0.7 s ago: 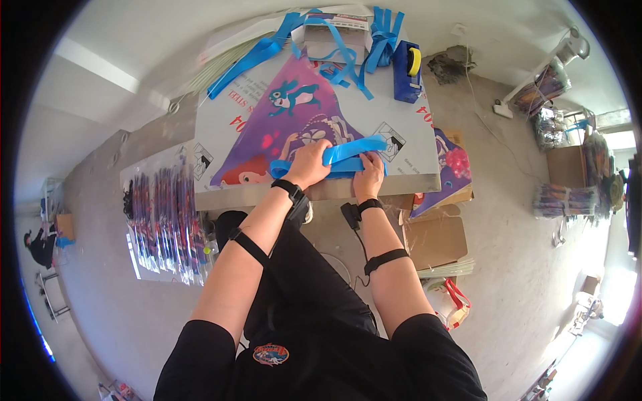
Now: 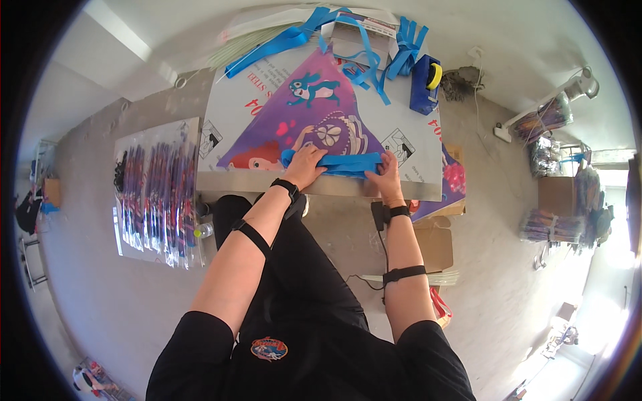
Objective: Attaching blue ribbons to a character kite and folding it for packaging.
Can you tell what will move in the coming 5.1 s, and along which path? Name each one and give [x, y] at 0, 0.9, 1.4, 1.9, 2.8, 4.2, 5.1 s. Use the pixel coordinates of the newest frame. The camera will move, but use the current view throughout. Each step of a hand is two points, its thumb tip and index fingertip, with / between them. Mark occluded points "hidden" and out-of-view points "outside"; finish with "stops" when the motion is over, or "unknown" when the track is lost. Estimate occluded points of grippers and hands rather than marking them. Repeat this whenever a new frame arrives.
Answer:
left hand: [325, 170]/[326, 151] [320, 169]/[329, 155] [320, 169]/[327, 156] [319, 169]/[328, 157] [319, 170]/[329, 154] [312, 163]/[310, 163] [316, 155]/[312, 151]
right hand: [366, 172]/[383, 151] [361, 171]/[356, 158] [358, 176]/[354, 164] [358, 188]/[356, 176] [360, 187]/[358, 175] [362, 170]/[360, 165] [361, 158]/[361, 156]

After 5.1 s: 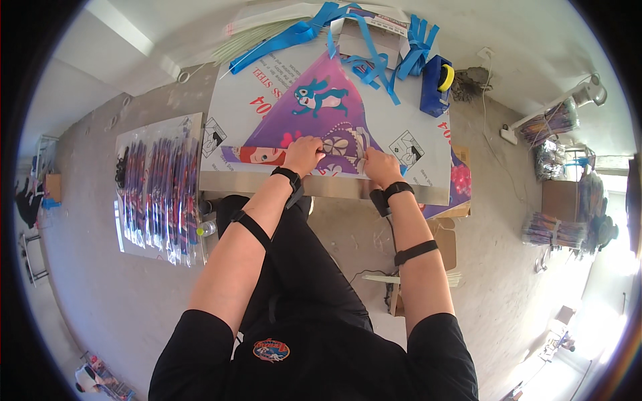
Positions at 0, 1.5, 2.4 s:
left hand: [323, 155]/[318, 151] [280, 168]/[285, 147] [321, 174]/[320, 149]
right hand: [369, 160]/[368, 158] [341, 170]/[354, 150] [368, 171]/[384, 155]

